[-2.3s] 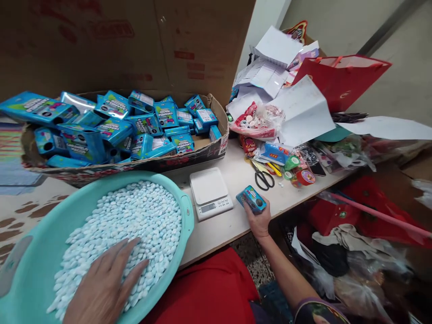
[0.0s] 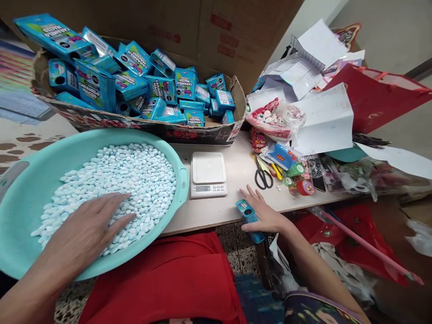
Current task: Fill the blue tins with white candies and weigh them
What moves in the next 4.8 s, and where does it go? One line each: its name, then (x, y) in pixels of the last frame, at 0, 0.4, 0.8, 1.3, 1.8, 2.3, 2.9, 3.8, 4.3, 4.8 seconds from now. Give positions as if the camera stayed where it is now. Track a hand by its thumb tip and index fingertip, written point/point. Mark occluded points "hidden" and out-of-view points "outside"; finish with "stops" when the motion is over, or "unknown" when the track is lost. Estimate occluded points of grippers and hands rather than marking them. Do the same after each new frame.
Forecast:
blue candy tin: (250, 220) (257, 232) (271, 228) (252, 200) (245, 204) (250, 205) (127, 191) (125, 200) (128, 197) (129, 193)
handful of white candies: hidden hidden hidden hidden hidden (112, 184) (56, 180) (84, 188) (85, 189) hidden
left hand: (125, 216)/(129, 211) (125, 217)/(130, 212) (131, 216)/(133, 202) (142, 228)/(150, 204) (145, 198)/(153, 185) (129, 187)/(127, 186) (22, 144)/(45, 157) (77, 147)/(80, 159) (80, 149)/(86, 158) (71, 147)/(80, 160)
right hand: (242, 230)/(239, 190) (251, 247)/(243, 209) (264, 234)/(262, 209) (237, 199)/(262, 194) (238, 207)/(251, 196) (252, 204)/(261, 197) (116, 198)/(129, 181) (112, 207)/(125, 189) stops

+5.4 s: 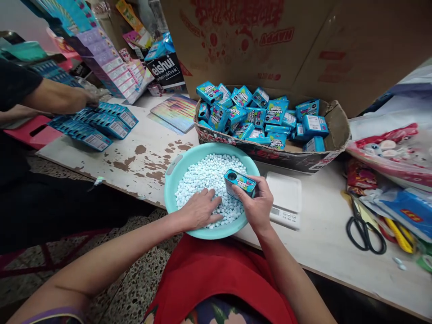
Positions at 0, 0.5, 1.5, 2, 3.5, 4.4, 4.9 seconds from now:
blue candy tin: (240, 184) (234, 186) (228, 189) (227, 188) (293, 187) stops
left hand: (221, 216)/(218, 205) (207, 168)/(204, 171) (218, 151)/(213, 157) (221, 150)/(215, 158) (207, 194)/(206, 191) (213, 206)/(211, 207) (208, 184)/(204, 186)
right hand: (236, 185)/(246, 178) (230, 188)/(238, 180) (221, 196)/(230, 182) (222, 196)/(230, 182) (295, 186)/(306, 180) (309, 241)/(317, 236) (304, 237)/(311, 233)

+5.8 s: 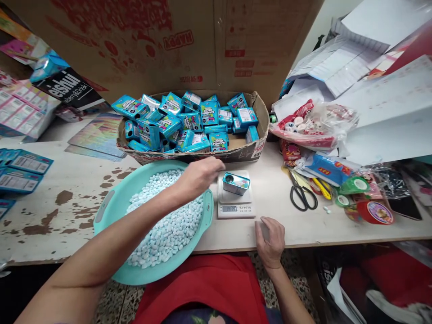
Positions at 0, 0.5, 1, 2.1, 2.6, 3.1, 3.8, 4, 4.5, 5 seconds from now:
blue candy tin: (236, 184) (236, 184) (236, 184) (236, 184) (236, 184) (207, 182) (52, 189) (30, 201) stops
blue candy tin: (149, 134) (149, 134) (149, 134) (149, 134) (149, 134) (149, 134) (149, 134) (149, 134) (214, 182) (182, 201)
left hand: (216, 169)/(221, 171) (181, 216)/(179, 217) (198, 196)/(198, 196) (186, 196)/(183, 196) (171, 228)/(173, 223) (159, 222)/(147, 200) (68, 188)/(47, 186) (63, 190)/(33, 184) (170, 194)/(165, 182) (177, 213)/(178, 207)
right hand: (259, 223)/(262, 218) (258, 223)/(261, 218) (257, 223)/(259, 219) (257, 223)/(259, 219) (259, 214)/(273, 203) (210, 191)/(219, 175) (161, 138)/(151, 130) (155, 139)/(154, 132) (220, 157)/(217, 164) (179, 197)/(188, 182)

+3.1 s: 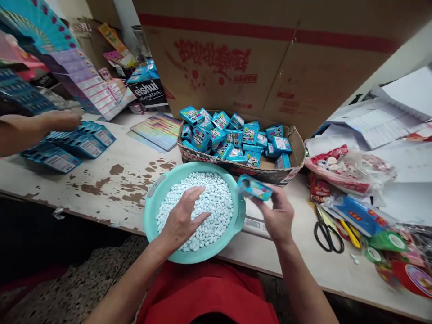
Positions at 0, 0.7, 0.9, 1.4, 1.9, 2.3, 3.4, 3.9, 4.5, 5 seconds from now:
blue candy tin: (254, 189) (127, 160) (122, 164) stops
blue candy tin: (200, 139) (200, 139) (200, 139) (256, 192) (223, 200) (207, 202) (207, 205) (208, 206) (231, 201) (227, 200)
left hand: (205, 210)/(205, 189) (128, 163)/(116, 157) (130, 163)/(115, 153) (205, 192)/(200, 181) (208, 211)/(208, 206) (186, 178)/(184, 180) (190, 170)/(193, 172) (194, 176)/(198, 178) (215, 187)/(217, 181) (206, 204)/(200, 208)
right hand: (253, 198)/(262, 187) (208, 144)/(204, 137) (205, 144)/(207, 139) (273, 172)/(260, 178) (228, 195)/(230, 186) (201, 207)/(207, 195) (200, 212)/(208, 199) (202, 210)/(210, 199) (226, 205)/(237, 194) (223, 202)/(233, 192)

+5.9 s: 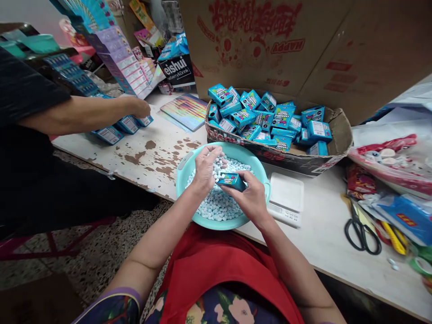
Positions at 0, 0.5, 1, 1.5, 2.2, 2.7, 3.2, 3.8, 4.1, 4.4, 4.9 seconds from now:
blue candy tin: (231, 181) (233, 182) (232, 182) (235, 183) (243, 182) (301, 183) (295, 186) stops
handful of white candies: (219, 167) (219, 170) hidden hidden (208, 175) (210, 177) (212, 179) (228, 167) hidden hidden hidden
left hand: (223, 149)/(219, 152) (222, 145)/(224, 155) (228, 143)/(227, 156) (231, 145)/(231, 159) (213, 153)/(213, 163) (211, 174)/(210, 184) (214, 167)/(217, 169) (229, 162)/(232, 164) (247, 173)/(243, 174) (283, 175)/(280, 175) (295, 176)/(298, 180)
right hand: (223, 186)/(232, 176) (226, 185)/(235, 175) (225, 186)/(234, 176) (227, 187)/(234, 177) (241, 187)/(251, 176) (300, 183)/(316, 181) (323, 207)/(337, 203) (287, 231)/(296, 227) (286, 232)/(295, 227) stops

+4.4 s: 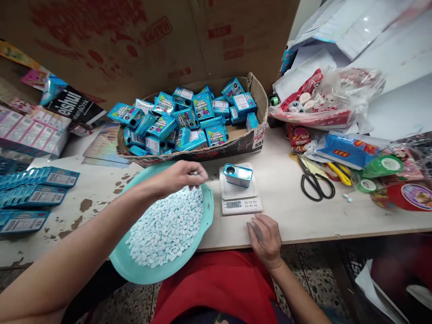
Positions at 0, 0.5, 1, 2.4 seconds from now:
left hand: (208, 182)/(205, 183) (228, 170)/(234, 171) (229, 163)/(233, 166) (186, 220)/(187, 218)

